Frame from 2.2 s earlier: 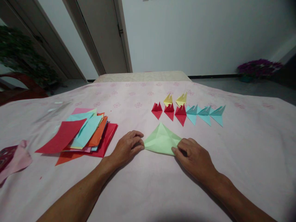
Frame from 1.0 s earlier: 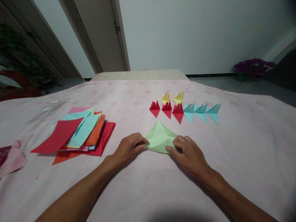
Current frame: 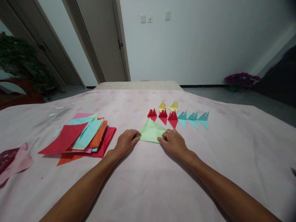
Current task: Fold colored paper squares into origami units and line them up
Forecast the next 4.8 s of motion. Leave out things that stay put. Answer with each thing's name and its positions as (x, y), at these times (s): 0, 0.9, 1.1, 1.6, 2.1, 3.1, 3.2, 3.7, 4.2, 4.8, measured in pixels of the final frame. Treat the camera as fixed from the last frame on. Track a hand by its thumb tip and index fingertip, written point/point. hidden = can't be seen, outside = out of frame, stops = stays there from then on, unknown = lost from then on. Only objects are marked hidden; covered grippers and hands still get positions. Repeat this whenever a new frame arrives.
light green origami paper: (152, 132) (151, 129) (151, 132) (155, 135) (160, 140) (160, 144) (160, 144) (160, 144) (162, 144) (164, 141)
left hand: (138, 138)/(139, 137) (148, 157)/(149, 144) (148, 156)/(147, 143) (147, 155)/(147, 140) (149, 157)/(150, 141) (145, 149)/(149, 140) (145, 147)/(148, 139) (146, 148)/(148, 138) (147, 147)/(149, 134) (148, 146)/(152, 138)
right hand: (160, 137)/(165, 143) (157, 145)/(150, 142) (163, 142)/(157, 140) (168, 140)/(165, 131) (157, 130)/(160, 121) (164, 138)/(151, 136) (164, 138)/(151, 136) (166, 140)/(151, 137) (168, 136)/(158, 136) (148, 145)/(142, 134)

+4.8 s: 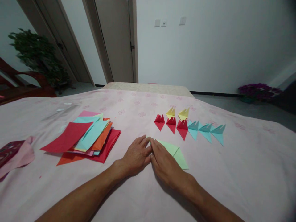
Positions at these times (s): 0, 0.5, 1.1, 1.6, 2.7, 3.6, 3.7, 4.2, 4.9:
light green origami paper: (173, 153) (175, 152) (175, 152) (175, 152) (176, 152) (176, 152) (176, 153) (163, 151) (165, 151)
left hand: (154, 157)/(159, 148) (143, 149)/(148, 140) (147, 150)/(149, 139) (148, 150)/(150, 138) (147, 149)/(147, 138) (148, 147)/(150, 137) (150, 151)/(155, 140) (152, 155)/(155, 141) (139, 138)/(140, 129)
right hand: (153, 156)/(148, 142) (156, 153)/(150, 144) (156, 153)/(151, 143) (156, 153)/(151, 143) (156, 154)/(151, 144) (155, 154)/(152, 144) (154, 156)/(152, 144) (159, 163)/(165, 146) (179, 141)/(175, 146)

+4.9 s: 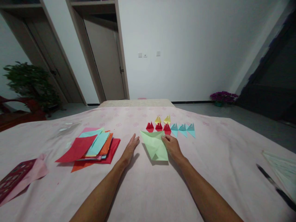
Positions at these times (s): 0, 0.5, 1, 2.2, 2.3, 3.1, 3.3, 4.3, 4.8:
light green origami paper: (155, 146) (149, 151) (152, 147) (149, 148) (149, 147) (148, 158) (147, 158) (148, 146) (147, 144)
left hand: (136, 139)/(136, 134) (144, 149)/(144, 142) (143, 146)/(144, 144) (145, 145)/(145, 143) (144, 144)/(143, 141) (141, 156)/(146, 149) (137, 157)/(144, 148) (138, 151)/(140, 151) (136, 148)/(135, 148)
right hand: (163, 137)/(162, 142) (156, 142)/(155, 142) (162, 140)/(160, 142) (156, 144)/(155, 141) (157, 144)/(157, 143) (160, 155)/(150, 148) (157, 154)/(150, 149) (159, 150)/(152, 146) (156, 144)/(155, 138)

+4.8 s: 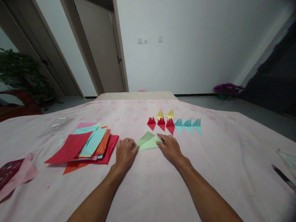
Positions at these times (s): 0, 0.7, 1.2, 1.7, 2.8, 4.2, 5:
light green origami paper: (148, 141) (150, 141) (149, 143) (147, 148) (140, 146) (137, 156) (141, 155)
left hand: (137, 146)/(135, 146) (145, 156)/(147, 144) (137, 152)/(138, 148) (138, 139)/(136, 137) (138, 141)/(133, 136) (141, 144)/(143, 147) (142, 143)/(146, 139)
right hand: (159, 142)/(158, 135) (157, 144)/(160, 133) (161, 143)/(161, 143) (159, 138)/(157, 138) (157, 150)/(150, 150) (147, 153)/(145, 154) (149, 148)/(147, 149)

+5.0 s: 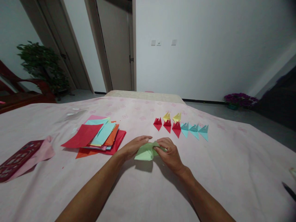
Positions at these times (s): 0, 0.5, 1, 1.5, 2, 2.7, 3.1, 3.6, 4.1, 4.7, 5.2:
light green origami paper: (148, 152) (159, 146) (159, 147) (161, 142) (149, 138) (148, 139) (149, 138) (148, 138) (152, 141) (157, 139) (153, 137)
left hand: (150, 140)/(153, 138) (152, 150)/(153, 140) (152, 142)/(151, 150) (159, 151)/(157, 140) (153, 142)/(153, 142) (148, 139)/(148, 138) (145, 138)/(145, 138) (146, 138)/(145, 137) (156, 146)/(153, 141) (148, 141)/(145, 136) (148, 142)/(143, 132)
right hand: (156, 146)/(153, 147) (162, 139)/(161, 145) (161, 140)/(161, 146) (166, 136)/(167, 145) (154, 146)/(155, 139) (157, 152)/(154, 148) (159, 150)/(156, 151) (162, 141)/(162, 141) (158, 141)/(157, 141) (163, 137)/(161, 142) (159, 143)/(155, 143)

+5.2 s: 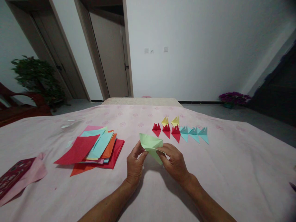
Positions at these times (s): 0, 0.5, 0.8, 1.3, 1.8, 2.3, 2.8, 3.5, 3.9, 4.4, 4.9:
light green origami paper: (152, 145) (148, 148) (150, 150) (153, 152) (153, 148) (152, 151) (154, 149) (151, 150) (154, 149) (161, 146) (159, 150)
left hand: (148, 151)/(142, 140) (146, 148)/(145, 146) (146, 147)/(147, 150) (145, 146)/(147, 154) (144, 147)/(142, 140) (144, 149)/(146, 143) (145, 149)/(147, 146) (146, 150)/(148, 153) (143, 148)/(148, 150) (155, 157)/(153, 146) (154, 154)/(151, 146)
right hand: (158, 151)/(154, 152) (159, 158)/(154, 155) (161, 159)/(154, 149) (165, 157)/(156, 149) (160, 154)/(157, 152) (155, 161)/(152, 151) (157, 160)/(153, 148) (154, 157)/(150, 154) (157, 158)/(154, 146) (159, 154)/(156, 145) (163, 144)/(155, 144)

